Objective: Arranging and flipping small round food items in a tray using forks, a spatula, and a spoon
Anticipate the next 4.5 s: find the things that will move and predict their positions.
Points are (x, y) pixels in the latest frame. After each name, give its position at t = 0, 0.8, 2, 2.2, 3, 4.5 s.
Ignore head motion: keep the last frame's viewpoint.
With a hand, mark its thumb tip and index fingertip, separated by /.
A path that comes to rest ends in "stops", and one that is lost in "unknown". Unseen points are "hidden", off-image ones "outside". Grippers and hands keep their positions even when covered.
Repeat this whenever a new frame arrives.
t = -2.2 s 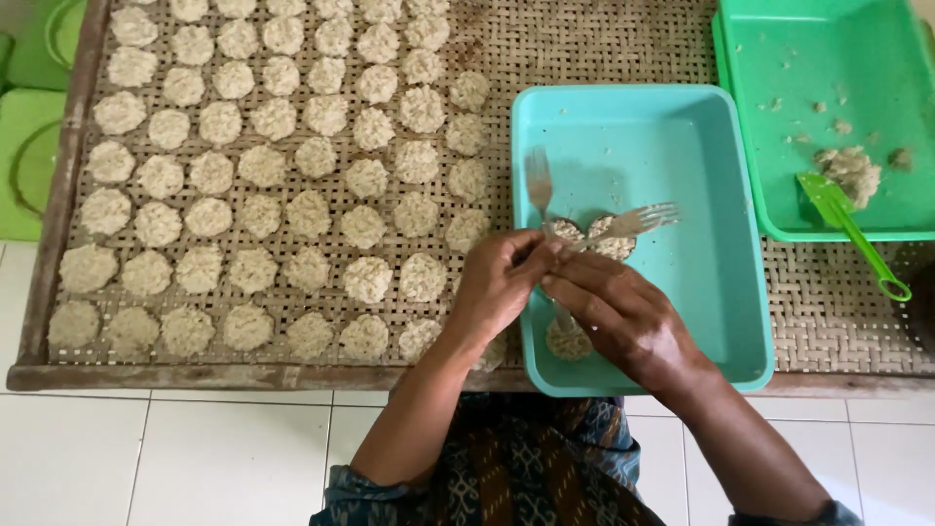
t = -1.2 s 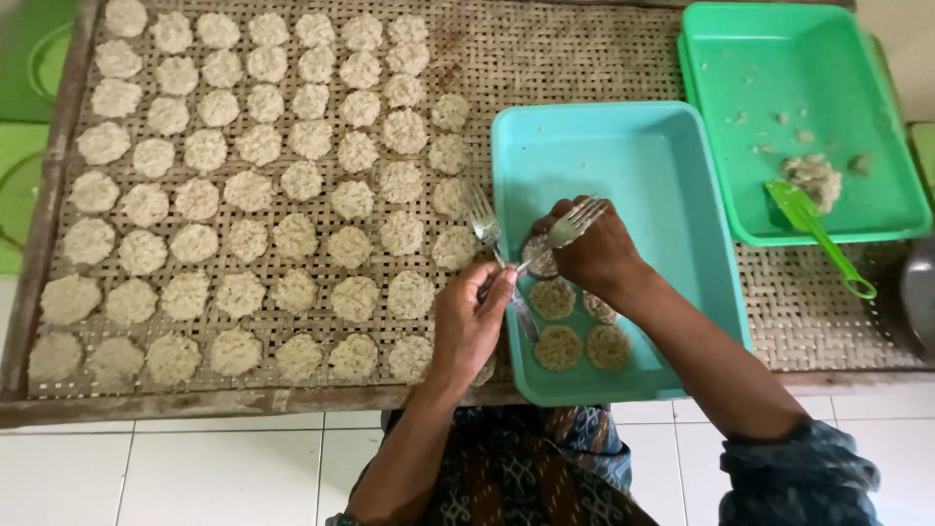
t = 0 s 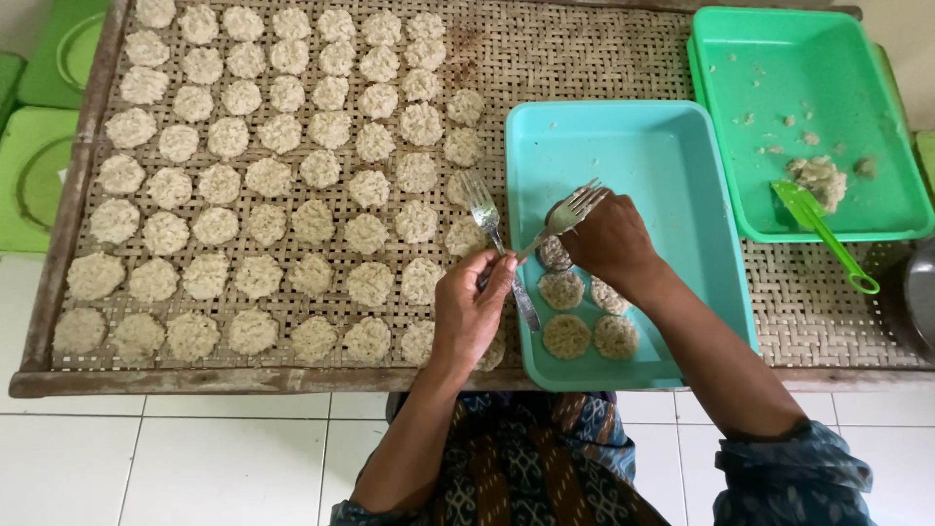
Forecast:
dark ring mold: (564, 219) (563, 196) (548, 200) stops
dark ring mold: (600, 244) (600, 244) (600, 244) (600, 244) (602, 244) (614, 186)
right hand: (562, 221)/(578, 240) (572, 174)/(565, 172) (573, 186)/(564, 171) (588, 187)/(573, 180) (630, 223)/(613, 222) (634, 175)/(634, 165)

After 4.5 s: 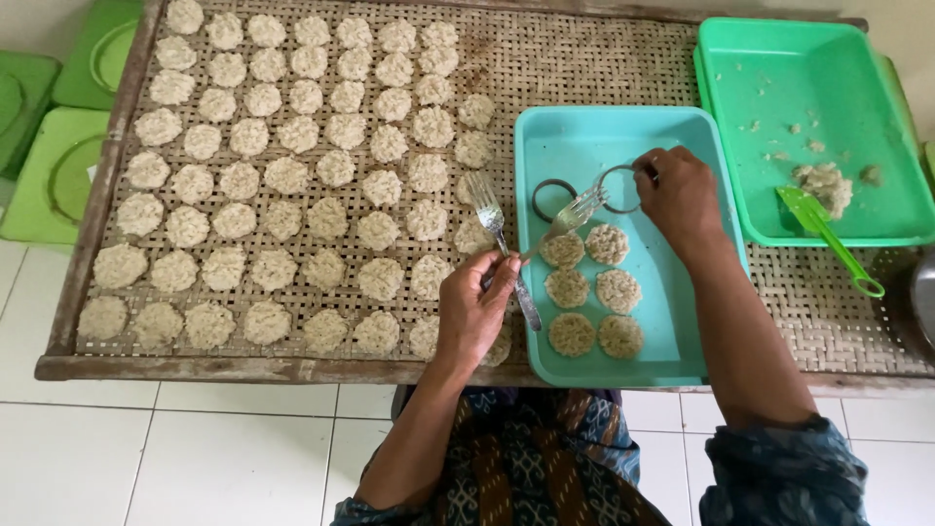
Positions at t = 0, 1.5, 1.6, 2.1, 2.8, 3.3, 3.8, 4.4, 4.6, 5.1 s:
metal fork: (504, 251) (503, 249) (506, 248) (525, 257) (522, 257) (522, 259) (523, 257) (484, 248) (464, 230) (513, 184)
metal fork: (545, 238) (543, 234) (546, 235) (565, 249) (563, 248) (564, 248) (565, 250) (521, 237) (503, 220) (526, 216)
dark ring mold: (621, 188) (601, 201) (608, 204) stops
green plastic spatula: (827, 237) (827, 237) (827, 237) (817, 228) (869, 212) (853, 222) (843, 222) (861, 197) (809, 188) (625, 199)
lump of sticky rice: hidden hidden hidden hidden hidden hidden (793, 179) (787, 149) (713, 144) (562, 192)
left hand: (512, 264)/(513, 262) (511, 261)/(512, 259) (511, 262)/(514, 258) (536, 274)/(539, 270) (532, 274)/(536, 269) (533, 276)/(535, 269) (536, 276)/(535, 268) (493, 263)/(498, 258) (478, 246)/(477, 238) (507, 222)/(500, 234)
right hand: (641, 178)/(641, 169) (613, 202)/(606, 203) (648, 193)/(632, 190) (820, 246)/(827, 229) (885, 216)/(882, 235) (869, 240)/(862, 228) (862, 242)/(851, 220) (873, 221)/(871, 189) (831, 212)/(820, 177) (658, 217)/(635, 194)

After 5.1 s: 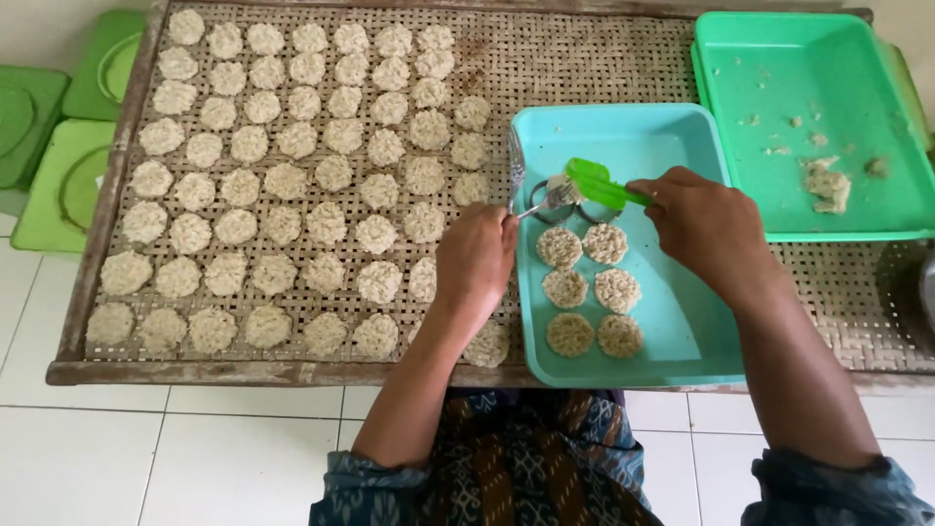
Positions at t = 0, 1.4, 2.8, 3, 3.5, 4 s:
metal fork: (514, 183) (504, 198) (509, 223) (509, 224) (506, 226) (492, 222)
metal fork: (527, 213) (514, 219) (530, 232) (529, 234) (529, 235) (515, 231)
green plastic spatula: (625, 194) (629, 195) (850, 208) (846, 206) (878, 193) (907, 158)
lump of sticky rice: hidden hidden (811, 177) (812, 176) (839, 165) (885, 106)
left hand: (508, 220)/(503, 232) (500, 225)/(494, 235) (510, 246)/(506, 251) (510, 248)/(505, 251) (507, 248)/(502, 251) (495, 246)/(491, 248)
right hand: (658, 212)/(636, 189) (664, 214)/(643, 188) (863, 223)/(864, 220) (854, 219)/(858, 220) (878, 208)/(883, 201) (910, 214)/(918, 181)

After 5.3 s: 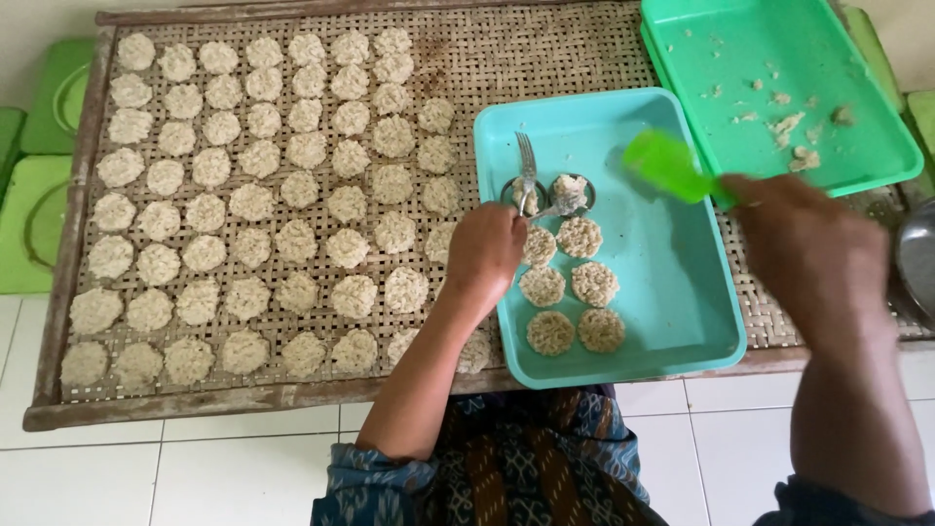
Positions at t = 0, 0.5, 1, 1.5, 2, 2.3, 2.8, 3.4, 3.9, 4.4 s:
metal fork: (524, 193) (499, 214) (524, 212) (668, 118) (649, 160) (624, 163) (630, 165) (625, 164) (629, 160) (610, 165)
metal fork: (538, 216) (537, 202) (568, 195) (496, 204) (516, 204) (514, 204) (513, 203) (506, 196) (509, 194) (496, 198)
green plastic spatula: (706, 186) (809, 128) stops
left hand: (521, 221)/(517, 240) (512, 235)/(513, 222) (542, 230)/(544, 221) (483, 225)/(485, 214) (503, 223)/(506, 208) (500, 222)/(503, 210) (498, 216)/(503, 206) (491, 208)/(494, 199) (497, 205)/(501, 200) (482, 211)/(485, 203)
right hand: (759, 195)/(741, 188) (796, 218)/(823, 180) (582, 261)/(576, 252) (723, 135)/(726, 114) (671, 165)/(678, 144) (643, 173)/(634, 157) (648, 177)/(645, 161) (641, 177)/(639, 160) (643, 173)/(641, 155) (627, 183)/(627, 167)

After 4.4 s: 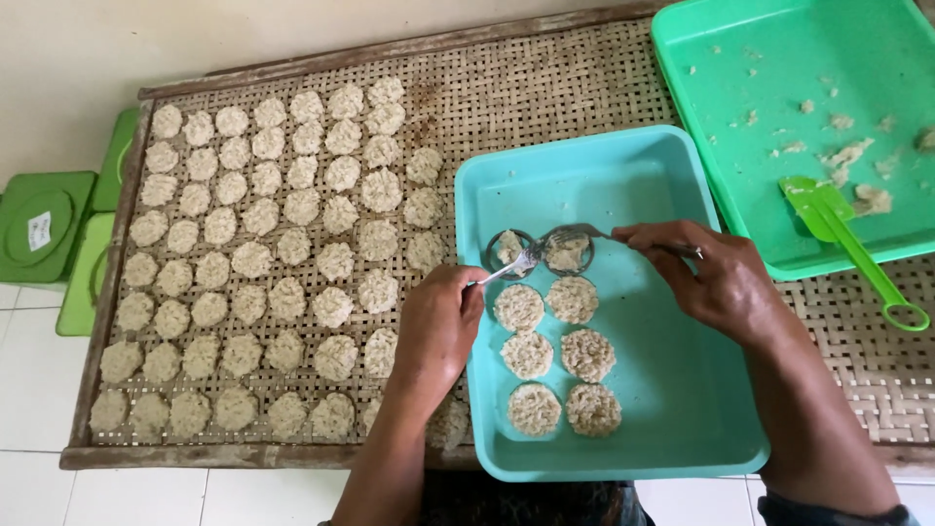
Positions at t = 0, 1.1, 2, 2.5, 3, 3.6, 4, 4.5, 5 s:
metal fork: (621, 238) (648, 240) (639, 244) (616, 243) (625, 237) (625, 232) (618, 233) (646, 231) (628, 260)
metal fork: (494, 276) (496, 275) (498, 284) (497, 285) (498, 284) (502, 265) (507, 260) (509, 264) (528, 278)
left hand: (479, 293)/(483, 282) (483, 290)/(485, 280) (479, 303)/(483, 295) (480, 305)/(485, 292) (478, 305)/(482, 291) (482, 282)/(488, 275) (487, 277)/(493, 271) (487, 282)/(492, 276) (505, 298)/(507, 288)
right hand: (645, 258)/(640, 242) (667, 255)/(657, 238) (662, 259)/(654, 242) (638, 258)/(633, 245) (647, 251)/(639, 236) (644, 250)/(638, 236) (636, 256)/(629, 243) (665, 250)/(655, 231) (646, 271)/(633, 253)

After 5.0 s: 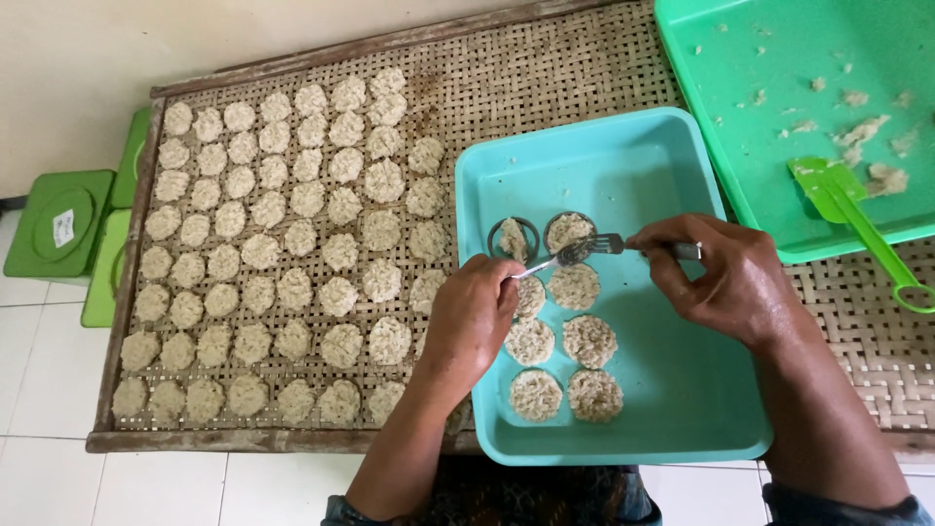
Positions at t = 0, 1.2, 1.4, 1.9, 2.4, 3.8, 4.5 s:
metal fork: (638, 245) (643, 239) (645, 239) (630, 244) (626, 242) (644, 227) (641, 228)
metal fork: (536, 266) (503, 280) (500, 277) (501, 275) (484, 273) (503, 267) (523, 266)
left hand: (513, 287)/(516, 276) (486, 299)/(494, 285) (482, 296)/(487, 284) (477, 297)/(485, 285) (464, 301)/(469, 284) (488, 282)/(494, 275) (500, 284)/(505, 278)

